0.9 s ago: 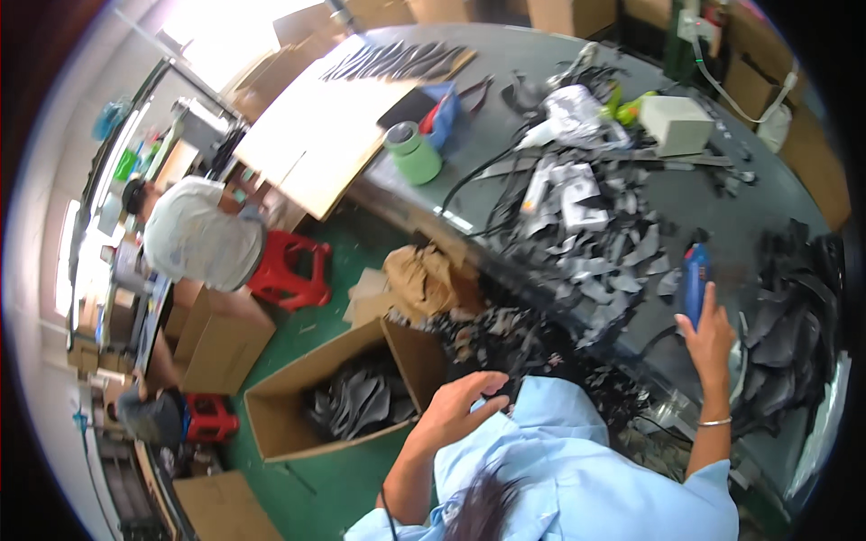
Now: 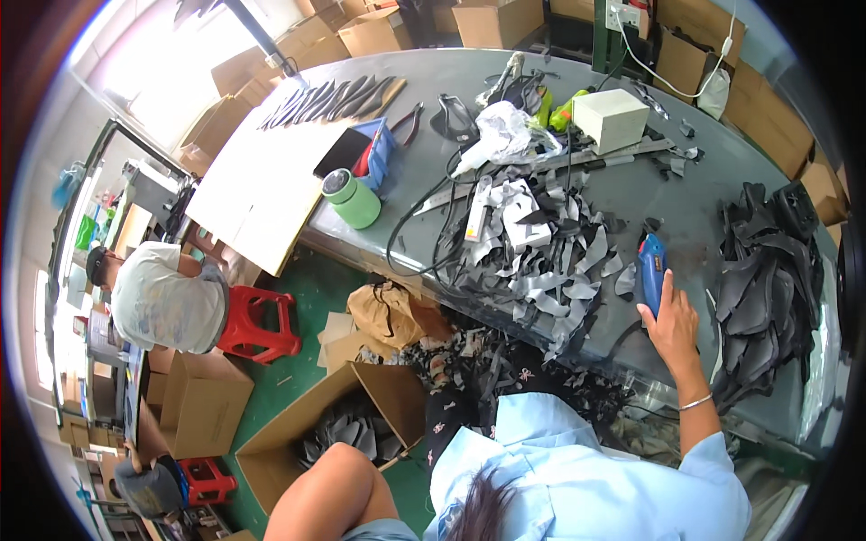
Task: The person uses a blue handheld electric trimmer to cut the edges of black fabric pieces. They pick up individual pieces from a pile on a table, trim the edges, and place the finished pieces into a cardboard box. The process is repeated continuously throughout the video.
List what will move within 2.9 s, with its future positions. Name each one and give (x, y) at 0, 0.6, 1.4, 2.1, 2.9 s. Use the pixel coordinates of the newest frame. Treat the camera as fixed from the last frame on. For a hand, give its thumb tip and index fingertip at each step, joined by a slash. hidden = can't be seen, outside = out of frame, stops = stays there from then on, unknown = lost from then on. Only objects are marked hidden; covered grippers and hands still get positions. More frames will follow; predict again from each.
pile of grey and black fabric scraps: (562, 268) (562, 268) (563, 257) (536, 244) (546, 253)
left hand: outside (419, 445)/(412, 449) (530, 297)/(526, 265) (526, 252)/(525, 226) (632, 321)/(648, 280)
right hand: (644, 308)/(672, 269) (638, 314)/(668, 274) (577, 245)/(596, 199) (554, 413)/(550, 368) (787, 327)/(782, 332)

